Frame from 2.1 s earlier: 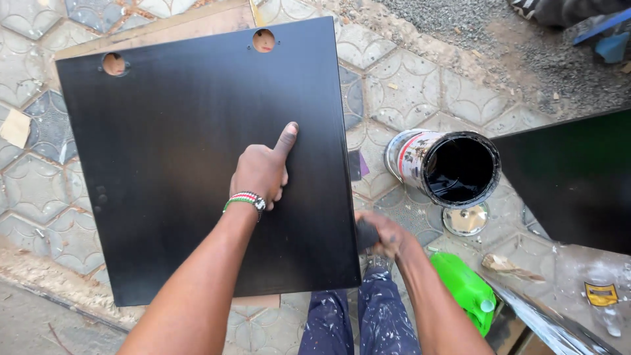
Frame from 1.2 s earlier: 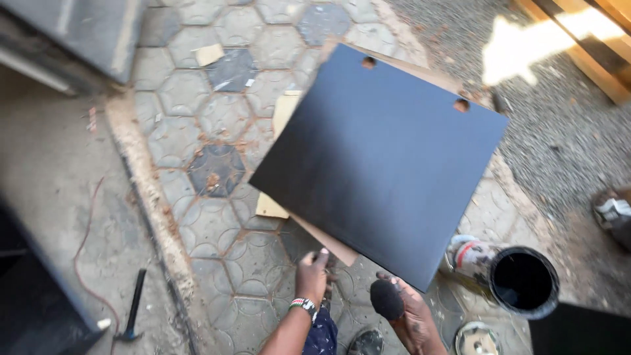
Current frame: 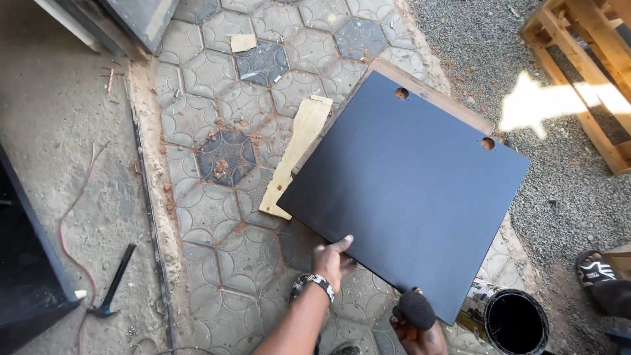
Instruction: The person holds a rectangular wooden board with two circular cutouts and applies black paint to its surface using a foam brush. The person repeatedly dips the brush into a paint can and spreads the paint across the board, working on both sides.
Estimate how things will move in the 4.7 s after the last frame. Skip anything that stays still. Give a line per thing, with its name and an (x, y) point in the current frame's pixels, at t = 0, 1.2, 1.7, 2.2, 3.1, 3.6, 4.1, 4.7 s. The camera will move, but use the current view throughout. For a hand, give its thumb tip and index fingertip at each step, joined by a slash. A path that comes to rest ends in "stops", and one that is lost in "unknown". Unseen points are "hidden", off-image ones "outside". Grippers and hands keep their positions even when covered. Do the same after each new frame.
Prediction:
black wooden board with two circular cutouts: (406, 192) (397, 180) (393, 176) (387, 175) (400, 181) (404, 179) (416, 202) (427, 203)
orange and black foam paint applicator: (416, 311) (415, 304) (362, 300) (375, 292) (431, 318) (437, 318) (445, 348) (476, 353)
left hand: (352, 239)/(347, 242) (352, 280)/(339, 278) (309, 249)/(321, 249) (301, 226)/(328, 230) (308, 200)/(332, 205) (306, 204)/(324, 202) (282, 193)/(298, 201) (345, 245)/(360, 241)
right hand: (415, 295)/(415, 290) (413, 283)/(402, 273) (368, 274)/(364, 275) (381, 273)/(383, 282) (421, 291)/(437, 304) (431, 286)/(428, 290) (432, 319)/(433, 320) (454, 326)/(462, 332)

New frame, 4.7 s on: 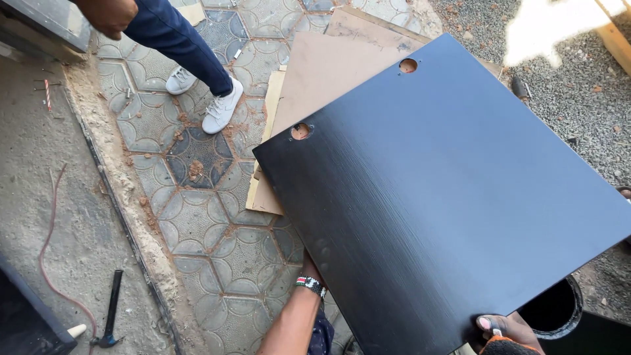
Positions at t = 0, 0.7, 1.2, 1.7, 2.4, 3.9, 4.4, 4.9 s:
black wooden board with two circular cutouts: (434, 192) (397, 163) (398, 150) (394, 146) (390, 149) stops
orange and black foam paint applicator: (508, 347) (504, 289) (498, 263) (497, 254) (491, 311) (507, 291) (504, 299) (515, 304)
left hand: (341, 258)/(359, 246) (330, 263)/(344, 256) (334, 281)/(349, 276) (351, 285)/(365, 282) (433, 354)/(436, 342) (509, 308)/(489, 291) (514, 296)/(496, 289) (505, 297)/(493, 290)
right hand: (480, 319)/(489, 324) (473, 259)/(494, 266) (476, 238)/(491, 240) (478, 228)/(497, 229) (509, 303)/(491, 300) (518, 289)/(512, 291) (515, 297)/(512, 298) (523, 295)/(526, 302)

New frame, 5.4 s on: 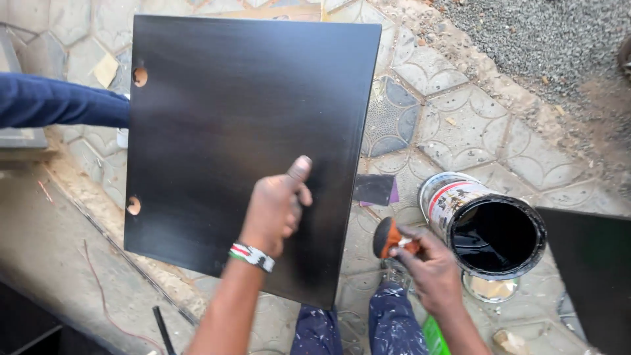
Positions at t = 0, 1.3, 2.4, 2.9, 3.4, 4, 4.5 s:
orange and black foam paint applicator: (389, 239) (355, 215) outside (341, 213) (352, 276) (408, 2) (385, 113)
left hand: (318, 170)/(316, 204) (289, 125)/(285, 185) (291, 121)/(274, 174) (290, 124)/(290, 182) (290, 121)/(290, 178) (292, 124)/(275, 177) (293, 126)/(285, 186)
right hand: (397, 250)/(402, 227) (360, 210)/(360, 207) outside (344, 218)/(351, 217) (360, 280)/(357, 271) (420, 8)/outside (377, 109)/(379, 108)

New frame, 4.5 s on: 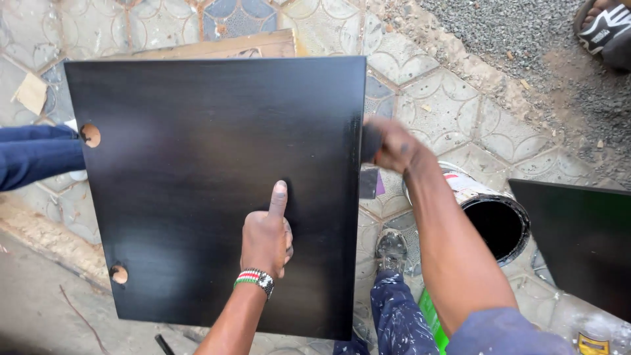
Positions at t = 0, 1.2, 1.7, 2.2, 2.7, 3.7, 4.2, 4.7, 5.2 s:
black wooden board with two circular cutouts: (225, 197) (225, 197) (225, 197) (238, 179) (243, 195) (240, 185) stops
orange and black foam paint applicator: (372, 143) (366, 168) (347, 322) outside (358, 353) (363, 247) (310, 330) (493, 104) (340, 286)
left hand: (282, 182)/(286, 248) (277, 180)/(280, 242) (271, 191)/(277, 242) (226, 315)/(240, 322) (274, 300)/(277, 291) (318, 234)/(292, 276) (320, 239)/(286, 280) (325, 237)/(296, 283) (318, 233)/(289, 267)
right hand: (363, 139)/(364, 139) (350, 151)/(337, 156) (347, 308)/(335, 306) outside/(324, 352) (360, 353)/(352, 295) (367, 244)/(367, 242) (320, 326)/(316, 325) (503, 115)/(503, 116) (347, 285)/(348, 279)

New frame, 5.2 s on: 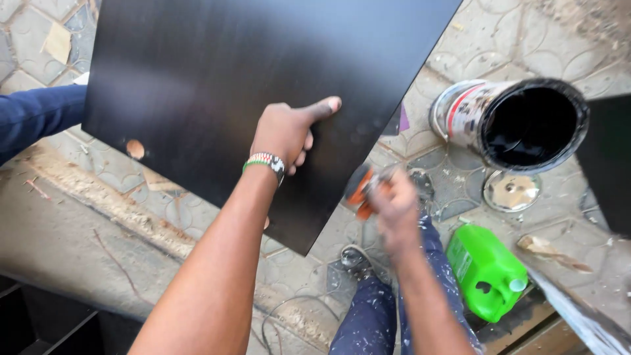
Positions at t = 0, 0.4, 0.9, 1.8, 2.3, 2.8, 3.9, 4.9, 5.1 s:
orange and black foam paint applicator: (362, 189) (322, 247) (357, 202) (381, 134) (341, 293) (479, 207) (504, 132) (528, 134) (499, 151)
left hand: (337, 106)/(305, 146) (334, 101)/(298, 138) (336, 112)/(303, 161) (325, 87)/(301, 148) (272, 168)/(284, 212) (380, 286)/(392, 271) (480, 172)/(463, 155) (477, 169)/(472, 151) (432, 205)/(448, 196)
right hand: (370, 187)/(371, 184) (327, 247)/(317, 239) (351, 197)/(349, 194) (389, 137)/(394, 145) (343, 289)/(342, 276) (489, 202)/(487, 210) (516, 130)/(521, 136) (537, 131)/(537, 137) (497, 141)/(485, 149)

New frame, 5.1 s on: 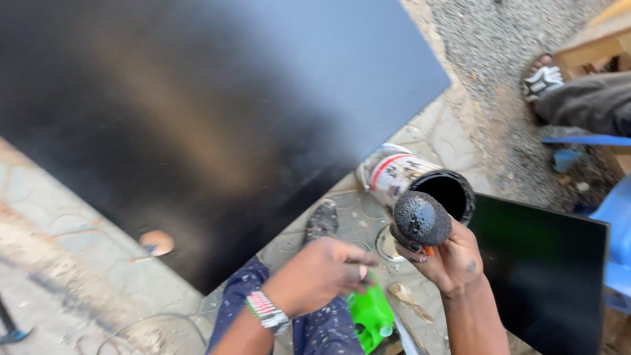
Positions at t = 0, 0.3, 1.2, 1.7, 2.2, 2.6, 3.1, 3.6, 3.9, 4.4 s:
orange and black foam paint applicator: (421, 220) (310, 202) (246, 244) (397, 101) (467, 30) (151, 337) (417, 193) (411, 200) (419, 213) (420, 223)
left hand: (357, 256)/(370, 249) (199, 135)/(188, 199) (179, 80)/(152, 165) (175, 79)/(140, 162) (174, 77)/(142, 162) (167, 117)/(154, 137) (367, 282)/(369, 269) (397, 232)/(383, 213) (398, 220)/(386, 205) (391, 213)/(385, 203)
right hand: (422, 211)/(410, 215) (318, 202)/(319, 194) (260, 228)/(266, 216) (382, 117)/(382, 119) (449, 59)/(455, 62) (178, 322)/(184, 316) (423, 197)/(422, 196) (414, 197)/(419, 201) (422, 205)/(419, 205) (422, 213)/(418, 211)

